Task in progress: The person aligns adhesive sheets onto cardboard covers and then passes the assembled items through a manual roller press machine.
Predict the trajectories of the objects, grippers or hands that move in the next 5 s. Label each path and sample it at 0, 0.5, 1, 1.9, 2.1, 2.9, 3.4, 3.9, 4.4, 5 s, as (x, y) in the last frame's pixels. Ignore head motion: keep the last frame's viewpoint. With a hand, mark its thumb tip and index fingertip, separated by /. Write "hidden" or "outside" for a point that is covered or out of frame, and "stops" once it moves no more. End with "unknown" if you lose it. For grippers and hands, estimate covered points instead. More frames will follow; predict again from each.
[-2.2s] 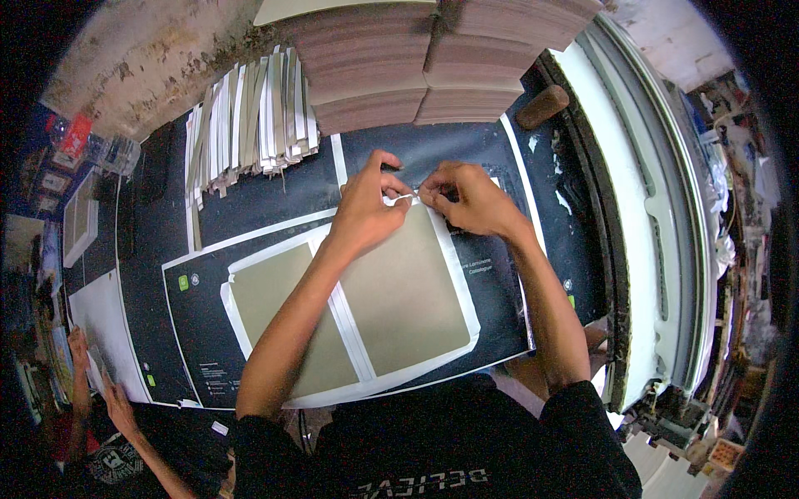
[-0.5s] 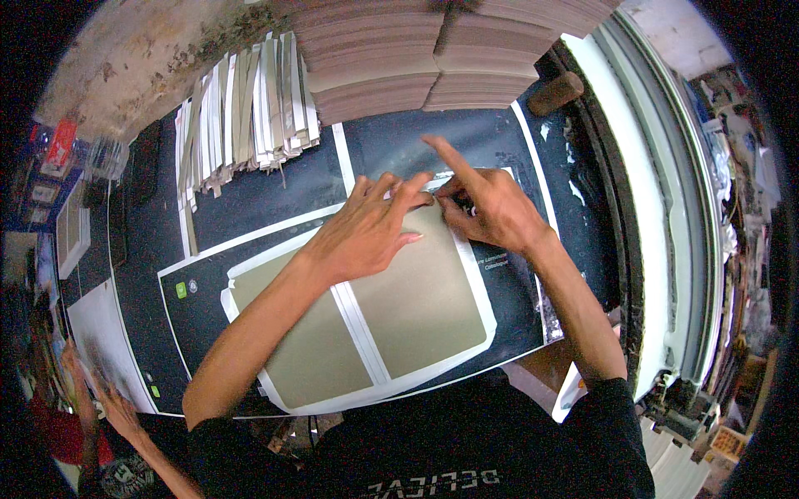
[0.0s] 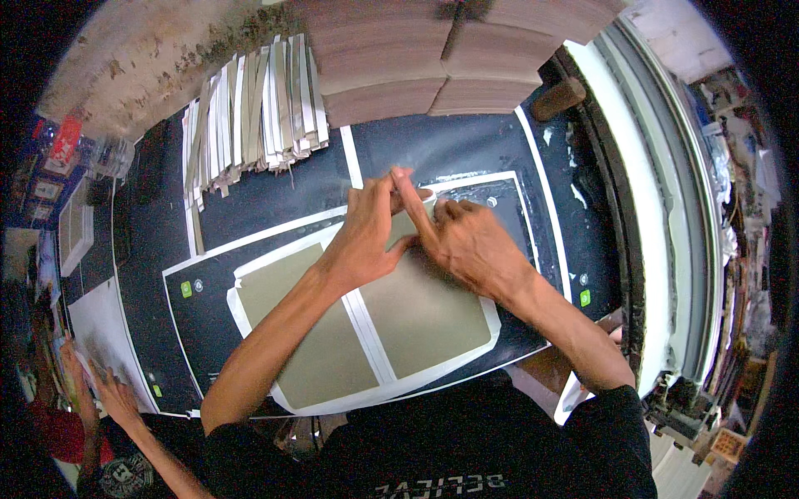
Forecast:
two-panel cardboard cover with white border: (362, 309) (362, 310) (361, 309) (361, 309) (363, 313) (364, 307) (362, 312) (356, 308) (391, 348) (347, 331)
left hand: (414, 236)/(401, 171) (423, 244)/(425, 196) (417, 236)/(410, 180) (417, 237)/(423, 179) (409, 230)/(416, 170) (411, 245)/(436, 201) (407, 241)/(428, 201) (371, 274)/(335, 242) (258, 313)/(214, 238) (276, 417)/(288, 392)
right hand: (427, 233)/(404, 170) (458, 220)/(437, 147) (460, 222)/(419, 156) (447, 214)/(447, 140) (425, 235)/(414, 175) (405, 341)/(405, 301) (404, 362)/(407, 298) (424, 267)/(431, 255) (350, 441)/(318, 382) (339, 390)/(293, 347)

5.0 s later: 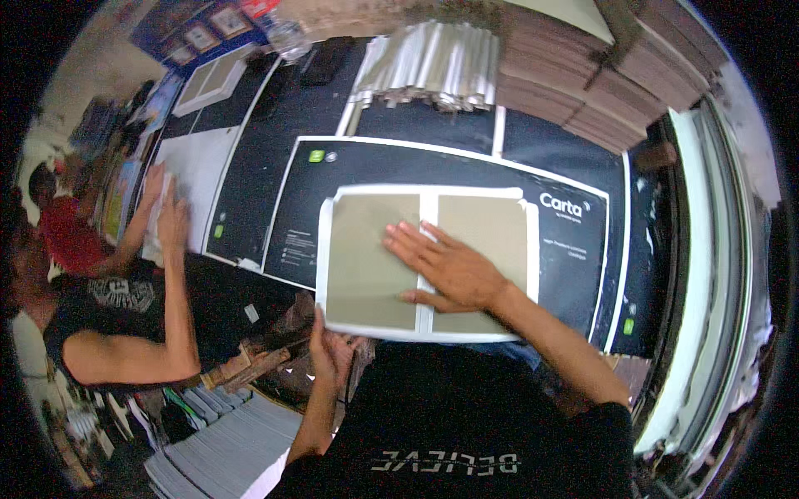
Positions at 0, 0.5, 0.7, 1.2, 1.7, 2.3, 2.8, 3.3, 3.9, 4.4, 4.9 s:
two-panel cardboard cover with white border: (427, 262) (343, 241) (301, 219) (279, 216) stops
left hand: (314, 312)/(335, 302) (268, 254)/(263, 249) (230, 244)/(222, 245) (401, 177)/(403, 175) (567, 181)/(571, 182) (543, 156)/(550, 163) (529, 157)/(522, 162) (502, 127)/(503, 127) (492, 126)/(492, 145) (484, 116)/(490, 141) (510, 130)/(503, 144)
right hand: (403, 295)/(388, 237) (425, 211)/(426, 210) (506, 188)/(523, 207) (496, 201)/(518, 164) (561, 189)/(560, 187) (544, 191)/(573, 163) (529, 185)/(536, 174) (492, 196)/(520, 162) (501, 267)/(533, 229) (532, 193)/(565, 170) (567, 197)/(600, 182)

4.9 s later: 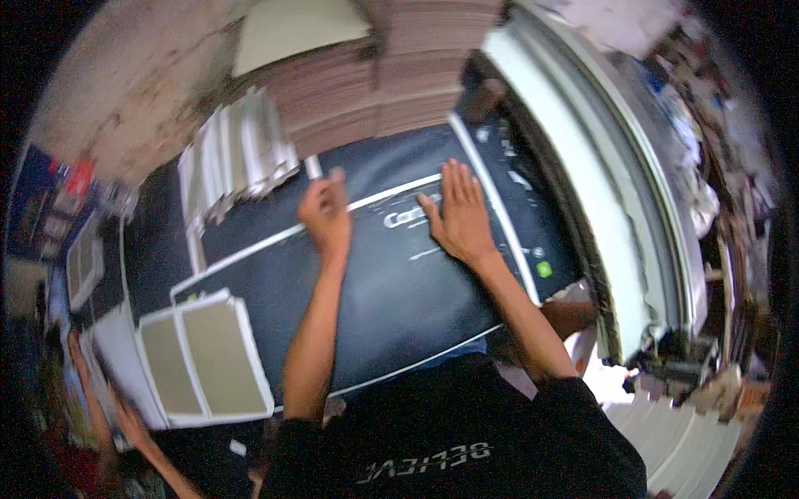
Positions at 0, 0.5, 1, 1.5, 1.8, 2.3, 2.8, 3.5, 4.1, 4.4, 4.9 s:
left hand: (336, 174)/(339, 189) (365, 166)/(362, 193) (364, 162)/(363, 187) (367, 162)/(362, 186) (363, 162)/(360, 187) (358, 164)/(355, 190) (363, 163)/(360, 187) (308, 166)/(320, 176) (311, 161)/(320, 175) (306, 163)/(314, 172) (304, 165)/(311, 175)
right hand: (423, 199)/(449, 164) (454, 264)/(462, 263) (665, 393)/(665, 366) (506, 394)/(491, 367) (469, 397)/(460, 375) (441, 399)/(437, 378) (444, 389)/(447, 371) (500, 349)/(505, 354) (483, 368)/(486, 371) (467, 398)/(460, 397) (513, 376)/(512, 377)

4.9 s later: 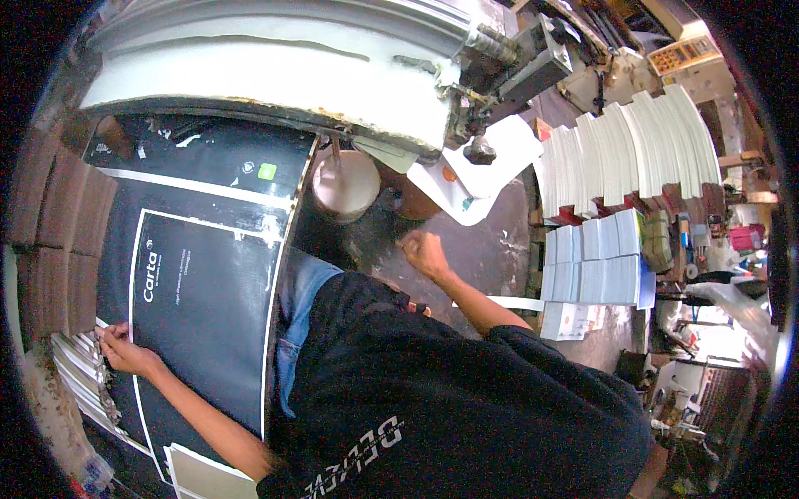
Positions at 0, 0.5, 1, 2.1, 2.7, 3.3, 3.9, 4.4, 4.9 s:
white printed adhesive sheet: (476, 171) (479, 175) (474, 174) (534, 128) outside outside hidden hidden outside
left hand: (103, 329)/(114, 325) (103, 325)/(113, 320) (101, 329)/(112, 323) (101, 327)/(116, 324) outside/(316, 13) outside/(214, 24) (194, 84)/(176, 73) (258, 39)/(235, 6) (264, 24)/outside
right hand: (403, 244)/(405, 245) (457, 183)/(476, 171) (465, 171)/(476, 170) (568, 94)/(570, 92) outside outside unknown

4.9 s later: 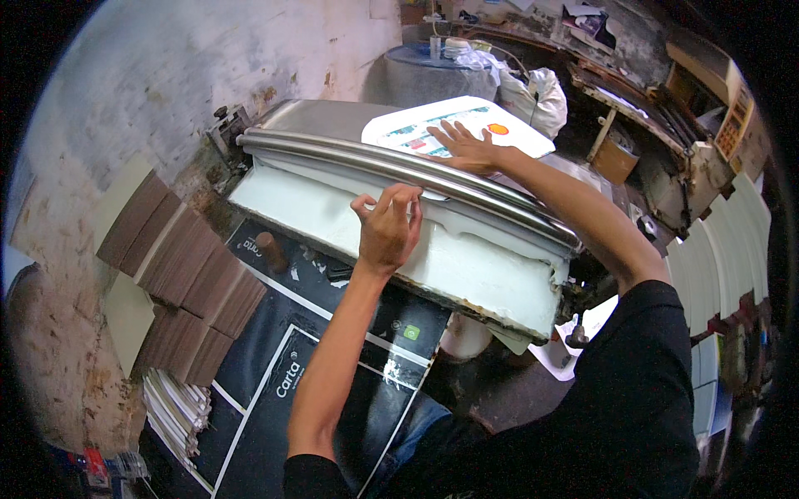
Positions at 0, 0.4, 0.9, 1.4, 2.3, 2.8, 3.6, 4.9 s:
white printed adhesive sheet: (452, 140) (441, 172) (344, 256) (325, 427) (326, 414) (321, 421) (324, 415) (317, 421)
left hand: (417, 205)/(416, 188) (374, 236)/(367, 223) (212, 363)/(137, 396) (222, 467)/(197, 445) (341, 451)/(313, 417) (325, 470)/(288, 448) (315, 482)/(281, 469) (308, 491)/(273, 466)
right hand: (425, 165)/(428, 129) (426, 151)/(423, 140) (559, 247)/(549, 218) (318, 333)/(305, 318) (466, 304)/(457, 256) (462, 301)/(447, 247) (274, 457)/(248, 448) unknown

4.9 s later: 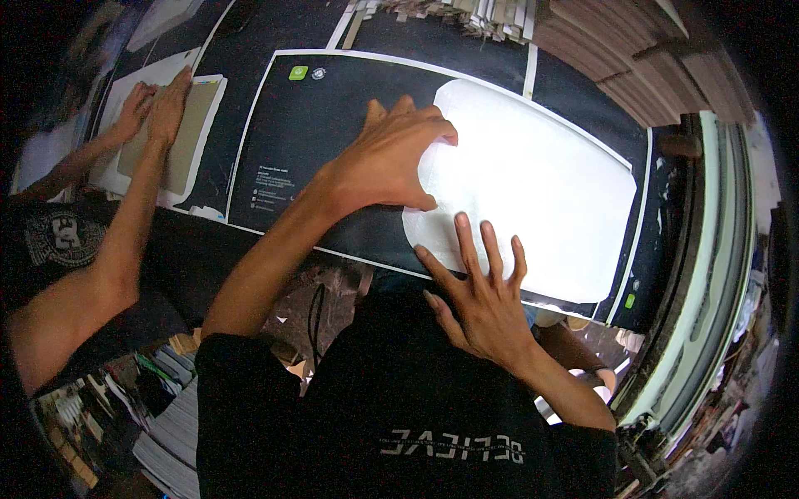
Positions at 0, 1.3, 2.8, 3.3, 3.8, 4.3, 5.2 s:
grey cardboard panel: outside outside hidden (702, 127) (505, 138) (489, 170) (486, 169)
left hand: (424, 200)/(447, 140) (558, 259)/(596, 212) (561, 212)/(573, 158) (575, 151)/(557, 58) (475, 174)/(440, 125) (454, 223)/(423, 144) (455, 231)/(420, 152)

